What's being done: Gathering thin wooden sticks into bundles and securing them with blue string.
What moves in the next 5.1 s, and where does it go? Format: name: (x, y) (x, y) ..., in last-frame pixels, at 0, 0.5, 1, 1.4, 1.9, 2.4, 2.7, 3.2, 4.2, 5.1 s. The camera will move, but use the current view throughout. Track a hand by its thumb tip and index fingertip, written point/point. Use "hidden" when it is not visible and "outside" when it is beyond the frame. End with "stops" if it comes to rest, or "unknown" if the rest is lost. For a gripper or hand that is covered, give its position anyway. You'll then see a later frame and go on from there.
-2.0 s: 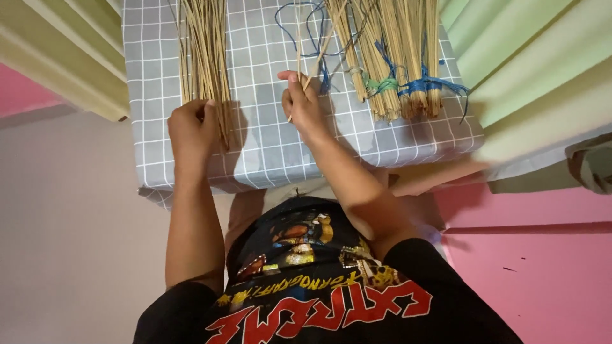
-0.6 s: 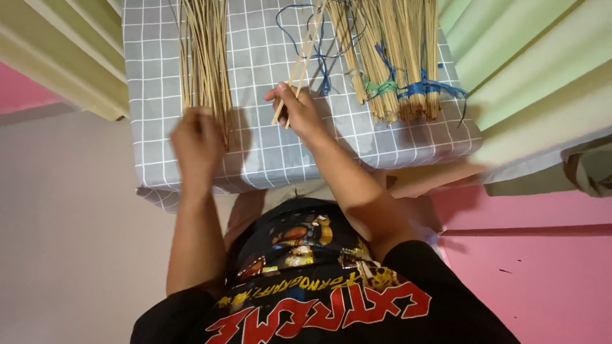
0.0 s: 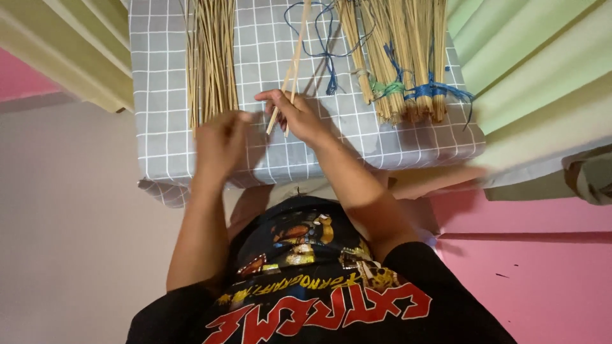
small bundle of thin wooden sticks: (355, 50) (355, 50) (355, 50) (355, 50) (355, 50) (355, 50) (346, 34) (390, 8) (412, 11) (278, 28)
thin wooden stick: (297, 62) (284, 52) (271, 42) (242, 77) (231, 67) stops
thin wooden stick: (291, 67) (197, 47) hidden hidden hidden hidden hidden hidden hidden hidden
pale tie string: (361, 73) (361, 73) (361, 73) (361, 73) (361, 73) hidden hidden hidden (424, 57) (302, 56)
left hand: (249, 117)/(248, 116) (204, 109)/(209, 107) (181, 120)/(183, 127) (179, 119)/(177, 116) (191, 118)/(187, 115) (183, 117)/(191, 113) (187, 115)/(192, 116) (186, 117)/(190, 119) (183, 116)/(186, 117) (302, 63)/(301, 47)
right hand: (276, 90)/(259, 98) (287, 84)/(272, 83) (284, 96)/(278, 68) (239, 118)/(248, 95) (217, 115)/(221, 93) (345, 78)/(357, 59) (358, 83)/(358, 67) (403, 34)/(404, 39) (438, 59)/(432, 40) (297, 65)/(305, 37)

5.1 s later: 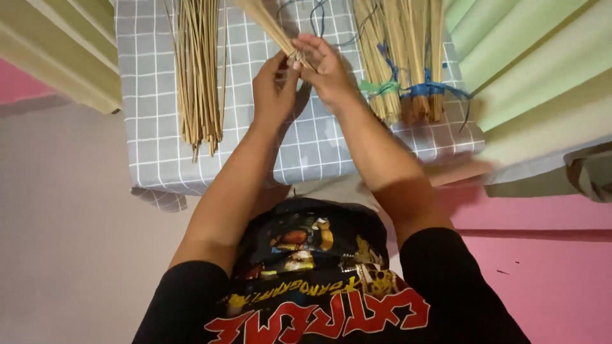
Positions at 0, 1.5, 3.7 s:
small bundle of thin wooden sticks: (271, 29) (288, 34) (189, 64)
pale tie string: (296, 56) (296, 65) (277, 88)
left hand: (296, 65)/(295, 48) (281, 66)/(285, 66) (241, 51)/(261, 63)
right hand: (291, 66)/(299, 37) (293, 74)/(286, 72) (337, 78)/(325, 63)

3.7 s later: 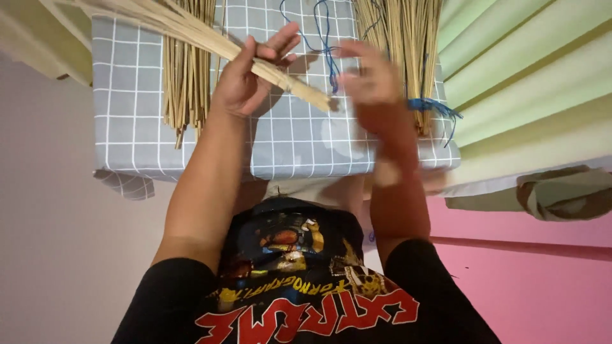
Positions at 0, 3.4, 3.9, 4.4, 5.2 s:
small bundle of thin wooden sticks: (225, 48) (253, 56) (231, 22) (315, 35) (328, 30)
left hand: (251, 39)/(272, 55) (266, 36)/(258, 70) (265, 28)/(282, 42) (305, 53)/(310, 58) (203, 90)/(201, 79)
right hand: (346, 84)/(334, 67) (333, 3)/outside (280, 90)/(285, 96) (303, 63)/(293, 51) (312, 57)/(309, 62)

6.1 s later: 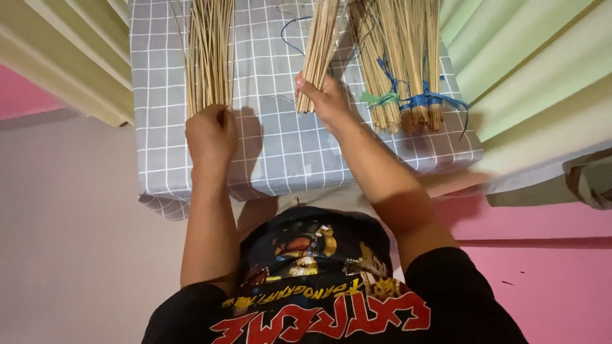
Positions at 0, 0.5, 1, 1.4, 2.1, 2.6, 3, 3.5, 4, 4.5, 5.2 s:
small bundle of thin wooden sticks: (318, 52) (300, 57) (322, 54) (326, 53) (316, 59) (317, 59) (316, 58) (302, 63) (326, 57) (309, 63) (320, 60)
left hand: (228, 112)/(231, 112) (285, 116)/(287, 113) (249, 112)/(253, 113) (210, 118)/(213, 119) (237, 111)/(236, 115) (256, 116)/(261, 116) (218, 123)/(217, 124) (286, 122)/(285, 118) (236, 117)/(239, 119) (272, 119)/(270, 117) (225, 120)/(225, 125)
right hand: (297, 78)/(297, 81) (284, 99)/(288, 100) (297, 81)/(298, 80) (299, 77)/(301, 77) (292, 89)/(294, 88) (289, 92)/(292, 87) (291, 88)/(293, 89) (281, 111)/(283, 109) (296, 87)/(297, 82) (286, 102)/(288, 97) (291, 94)/(293, 89)

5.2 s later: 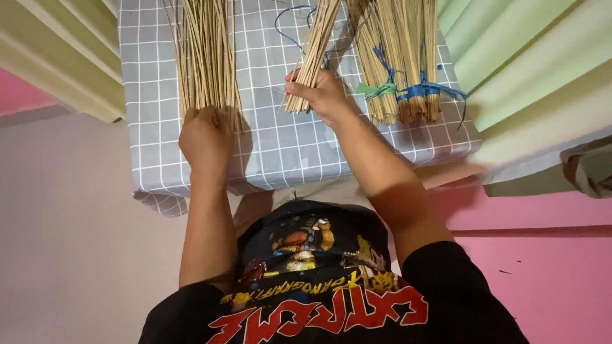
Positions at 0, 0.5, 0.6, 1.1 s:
left hand: (219, 115)/(219, 120) (279, 119)/(281, 115) (261, 112)/(263, 110) (242, 107)/(241, 108)
right hand: (285, 87)/(287, 81) (279, 101)/(282, 94) (281, 96)/(282, 89) (280, 97)/(282, 87)

